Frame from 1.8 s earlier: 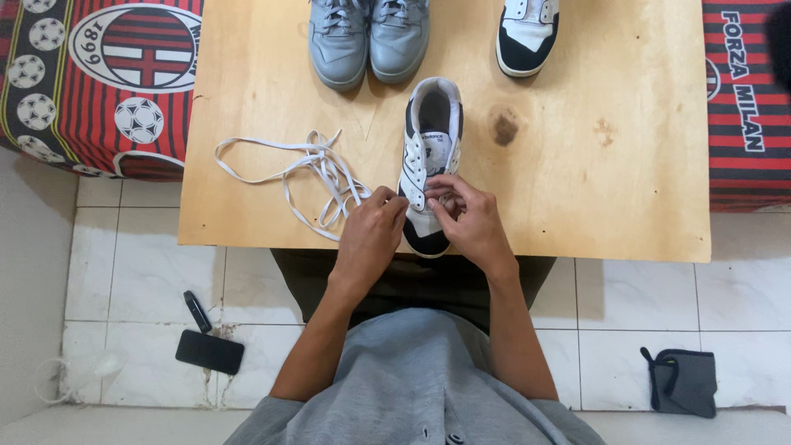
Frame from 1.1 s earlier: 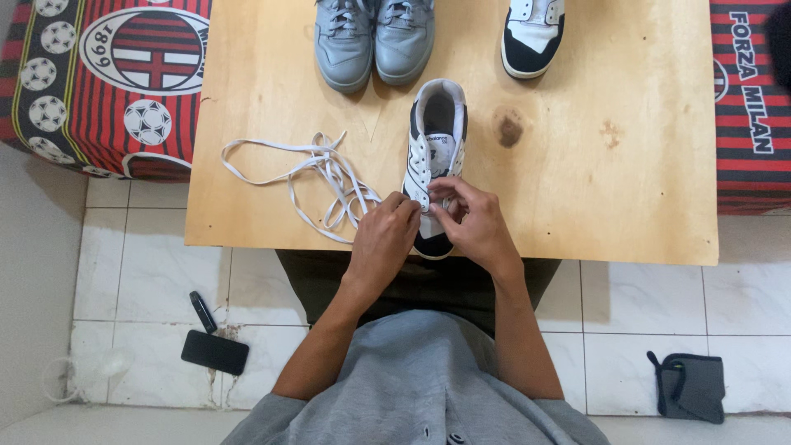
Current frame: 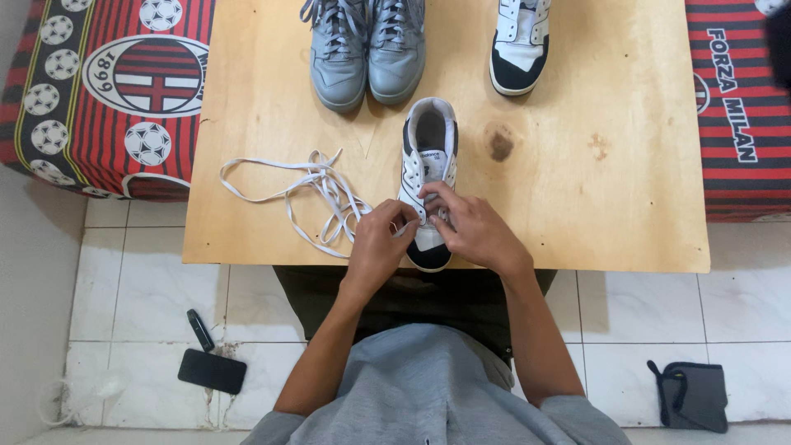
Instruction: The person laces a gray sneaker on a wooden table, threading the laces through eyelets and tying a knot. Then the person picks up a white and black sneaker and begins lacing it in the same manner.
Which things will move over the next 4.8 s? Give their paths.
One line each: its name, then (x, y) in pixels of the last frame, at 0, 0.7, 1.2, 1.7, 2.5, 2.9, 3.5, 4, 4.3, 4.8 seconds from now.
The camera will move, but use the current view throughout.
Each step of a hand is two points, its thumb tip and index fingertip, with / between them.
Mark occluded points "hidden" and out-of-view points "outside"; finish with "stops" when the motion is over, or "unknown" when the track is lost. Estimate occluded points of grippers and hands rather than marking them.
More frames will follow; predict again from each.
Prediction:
left hand: (418, 221)/(414, 214) (422, 221)/(427, 192) (420, 224)/(427, 190) (430, 226)/(422, 201) (439, 206)/(441, 197) (435, 205)/(439, 190) (422, 219)/(430, 212) (421, 220)/(435, 210) (420, 214)/(431, 212) (425, 215)/(431, 210)
right hand: (433, 218)/(425, 190) (438, 211)/(424, 176) (433, 211)/(419, 173) (437, 206)/(421, 165) (452, 200)/(471, 170) (429, 216)/(450, 183) (433, 214)/(446, 187) (444, 223)/(447, 197) stops

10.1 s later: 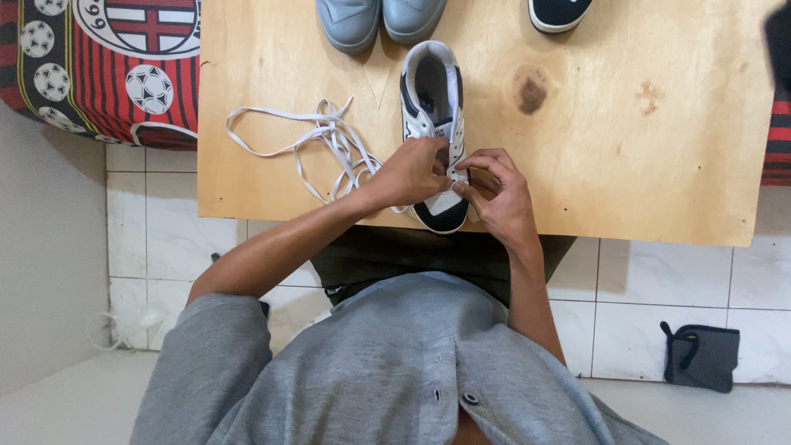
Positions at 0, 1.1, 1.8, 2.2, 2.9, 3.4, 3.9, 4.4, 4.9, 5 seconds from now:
white and black sneaker: (435, 135) (433, 133) (428, 131) stops
white shoelace: (323, 135) (319, 132) (314, 132) (316, 131) (313, 129) (326, 142) (477, 157) (486, 155) (470, 162) (466, 161)
left hand: (446, 179)/(444, 160) (448, 171)/(448, 150) (450, 203)/(445, 145) (446, 203)/(447, 142) (435, 197)/(443, 135) (437, 199)/(444, 139) (437, 202)/(444, 140) (437, 196)/(441, 140) (391, 173)/(381, 168) (403, 165)/(391, 162)
right hand: (454, 187)/(458, 166) (453, 188)/(458, 176) (497, 153)/(507, 142) (463, 172)/(471, 174) (446, 167)/(454, 166) (447, 166)/(463, 162) (487, 147)/(498, 150) (533, 139)/(528, 157) (577, 139)/(569, 129) (565, 141)/(551, 133)

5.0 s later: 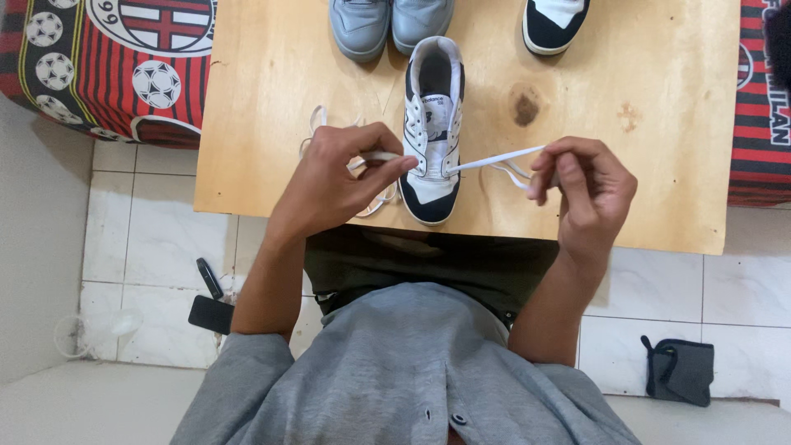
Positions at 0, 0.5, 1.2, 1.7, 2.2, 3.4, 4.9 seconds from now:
white shoelace: (472, 164) (483, 166) (458, 140) (486, 133) (464, 151) stops
left hand: (413, 166)/(401, 163) (464, 169)/(515, 134) (401, 215)/(417, 209) (435, 124)/(453, 83) (465, 144)/(467, 140) (457, 154)/(464, 99) (468, 160)/(478, 120)
right hand: (564, 149)/(551, 142) (509, 128)/(508, 112) (510, 108)/(497, 120) (529, 104)/(528, 81) (467, 127)/(475, 99) (470, 131)/(465, 101) (479, 139)/(474, 133)

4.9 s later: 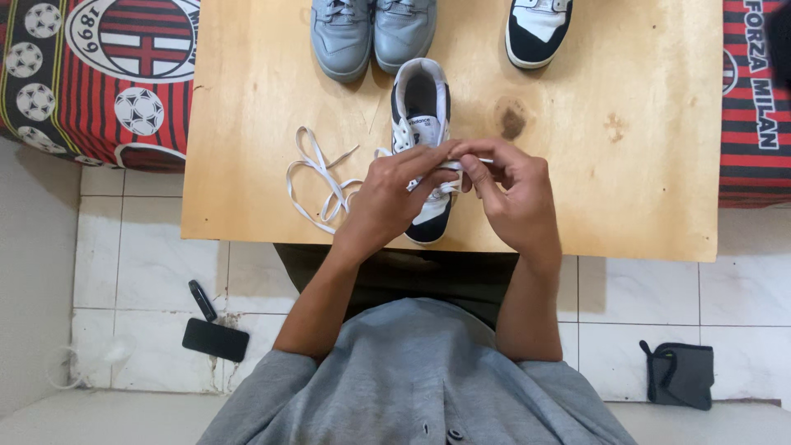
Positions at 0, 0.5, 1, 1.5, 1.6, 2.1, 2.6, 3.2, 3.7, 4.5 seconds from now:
white shoelace: (446, 172) (445, 167) (448, 181) (430, 170) (427, 164) (408, 169) (410, 147) (353, 149) (423, 173) (428, 173)
left hand: (453, 178)/(460, 140) (441, 163)/(448, 144) (449, 172)/(454, 154) (442, 120)/(454, 117) (430, 109)/(444, 108) (312, 68)/(326, 70) (367, 108)/(373, 123) (160, 72)/(201, 66) (432, 160)/(429, 136) (413, 164)/(425, 152)
right hand: (462, 158)/(457, 152) (466, 157)/(471, 149) (463, 165)/(469, 151) (452, 139)/(432, 136) (451, 140)/(442, 162) (444, 185)/(442, 206) (441, 166)/(442, 191) (421, 181)/(423, 194) (433, 167)/(424, 176) (445, 177)/(432, 171)

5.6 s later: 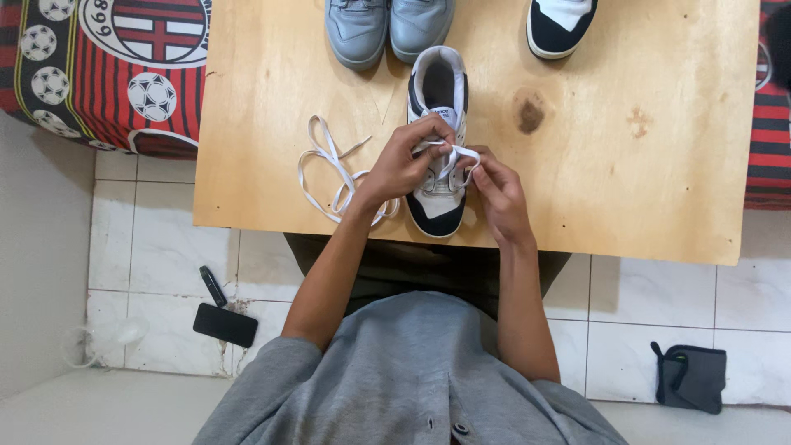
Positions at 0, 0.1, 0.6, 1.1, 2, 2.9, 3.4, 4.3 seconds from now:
white shoelace: (451, 155) (449, 154) (452, 155) (455, 166) (444, 152) (486, 157) (469, 191) (417, 154)
left hand: (447, 149)/(446, 144) (446, 147)/(445, 142) (430, 151)/(444, 138) (441, 163)/(451, 148) (431, 135)/(433, 123) (401, 164)/(400, 155) (336, 154)/(326, 115) (312, 105)/(325, 99)
right hand: (472, 165)/(459, 167) (461, 182)/(455, 181) (436, 193)/(441, 167) (426, 194)/(435, 163) (438, 180)/(440, 175) (631, 166)/(602, 155) (534, 150)/(519, 141) (501, 188)/(493, 196)

